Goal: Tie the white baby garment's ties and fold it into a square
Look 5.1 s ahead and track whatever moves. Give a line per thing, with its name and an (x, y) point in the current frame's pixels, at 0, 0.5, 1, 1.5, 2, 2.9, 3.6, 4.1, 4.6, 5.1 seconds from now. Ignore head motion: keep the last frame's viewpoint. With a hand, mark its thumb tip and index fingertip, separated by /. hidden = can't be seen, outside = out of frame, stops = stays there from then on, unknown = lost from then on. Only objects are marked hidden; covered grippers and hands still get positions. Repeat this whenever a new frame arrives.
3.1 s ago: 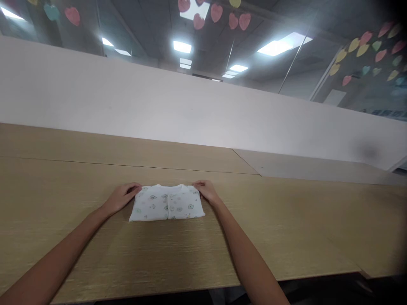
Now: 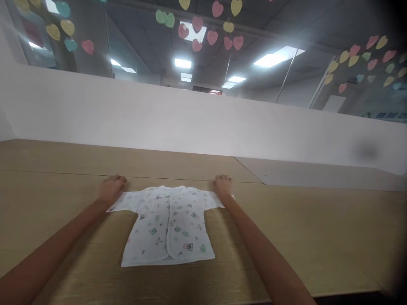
left hand: (125, 184)/(126, 185) (171, 195)/(171, 197) (171, 195)/(172, 197) (171, 194)/(172, 196) (172, 193)/(172, 196) (172, 204)/(173, 198) (172, 202)/(172, 195) (172, 204)/(171, 196) (174, 201)/(172, 195) (175, 210)/(173, 205)
right hand: (217, 182)/(216, 181) (176, 195)/(175, 196) (176, 195)/(176, 197) (177, 196)/(173, 195) (176, 196)/(173, 195) (175, 208)/(173, 208) (175, 207)/(173, 206) (175, 207)/(174, 203) (175, 205)/(175, 201) (174, 213)/(179, 215)

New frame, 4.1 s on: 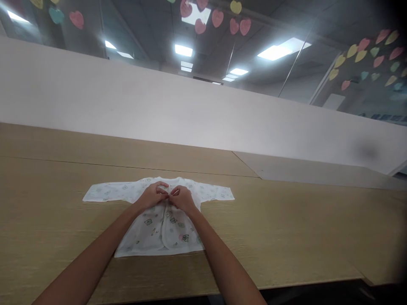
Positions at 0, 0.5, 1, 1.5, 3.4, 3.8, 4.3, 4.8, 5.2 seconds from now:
left hand: (169, 195)/(168, 187) (171, 192)/(169, 186) (171, 201)/(170, 196) (166, 212)/(165, 201) (167, 188)/(170, 186) (167, 187)/(170, 186) (168, 184)/(168, 181) stops
right hand: (172, 198)/(171, 195) (172, 196)/(172, 193) (170, 204)/(176, 206) (168, 217)/(176, 215) unknown

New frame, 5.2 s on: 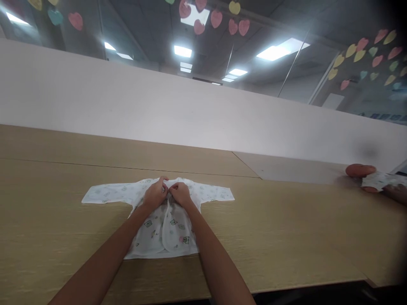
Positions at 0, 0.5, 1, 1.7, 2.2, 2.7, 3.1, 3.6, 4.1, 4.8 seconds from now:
left hand: (165, 187)/(167, 180) (162, 188)/(163, 191) (167, 194)/(172, 195) (167, 198)/(169, 200) (168, 196)/(168, 197) (169, 196)/(168, 194) (166, 197)/(167, 194) (162, 210)/(165, 214) (166, 217)/(168, 216) (168, 210)/(168, 208)
right hand: (171, 189)/(169, 191) (174, 189)/(171, 189) (171, 195)/(176, 199) (173, 196)/(174, 196) (171, 198)/(170, 195) (171, 199)/(171, 195) (172, 199)/(173, 194) (166, 210)/(172, 214) (171, 215)/(172, 217) (170, 216)/(169, 217)

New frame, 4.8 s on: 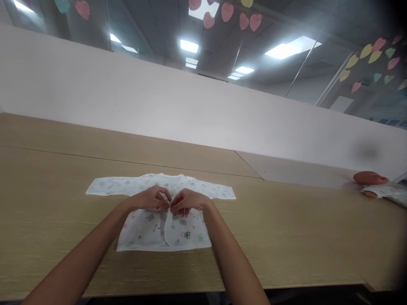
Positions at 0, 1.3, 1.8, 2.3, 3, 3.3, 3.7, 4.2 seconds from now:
white patterned baby shirt: (167, 213) (168, 211) (167, 209) (164, 206) (174, 190) (174, 189) (172, 190) (169, 188)
left hand: (170, 205)/(170, 203) (169, 220)/(169, 205) (144, 182)/(142, 173) (121, 166)/(116, 168) (100, 185)/(101, 183) unknown
right hand: (172, 212)/(171, 212) (170, 213)/(176, 211) (212, 183)/(211, 182) (222, 182)/(227, 184) (245, 195)/(241, 194) (237, 188)/(237, 194) (227, 185)/(226, 186) (170, 192)/(172, 182)

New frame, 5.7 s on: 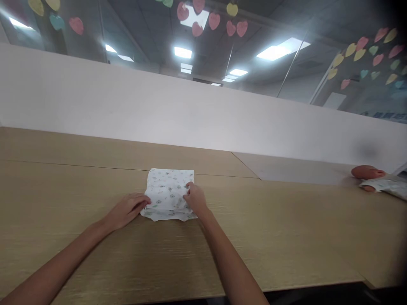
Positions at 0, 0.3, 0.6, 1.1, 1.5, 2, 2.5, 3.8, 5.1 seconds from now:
white patterned baby shirt: (170, 195) (170, 195) (170, 195) (164, 210) (163, 202) (162, 199) (162, 201) (161, 203) (161, 199)
left hand: (147, 203)/(151, 204) (134, 209)/(145, 204) (141, 206)/(147, 204) (132, 205)/(137, 207) (143, 186)/(144, 182) (141, 186)/(142, 183) (141, 188)/(143, 185) (135, 181)/(140, 183) (142, 179)/(141, 180)
right hand: (188, 194)/(186, 187) (202, 198)/(194, 199) (201, 210)/(193, 211) (201, 201)/(196, 199) (192, 189)/(190, 187) (192, 190)/(190, 185) (190, 188)/(189, 188) (188, 188)/(189, 188) (189, 181)/(191, 182)

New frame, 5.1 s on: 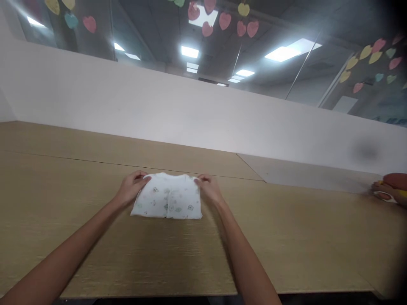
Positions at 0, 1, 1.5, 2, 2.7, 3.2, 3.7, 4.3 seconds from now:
white patterned baby shirt: (168, 197) (170, 226) (170, 219) (169, 217) (171, 216) stops
left hand: (150, 176)/(148, 177) (133, 192)/(133, 189) (113, 177)/(112, 179) (119, 175)/(118, 172) (174, 190)/(173, 190) (174, 189)/(176, 192) (175, 189)/(177, 190) (173, 192)/(176, 188)
right hand: (196, 180)/(198, 181) (206, 193)/(216, 196) (224, 186)/(232, 189) (218, 182)/(216, 180) (179, 191)/(177, 191) (179, 188)/(178, 190) (181, 188)/(177, 186) (182, 194)/(178, 193)

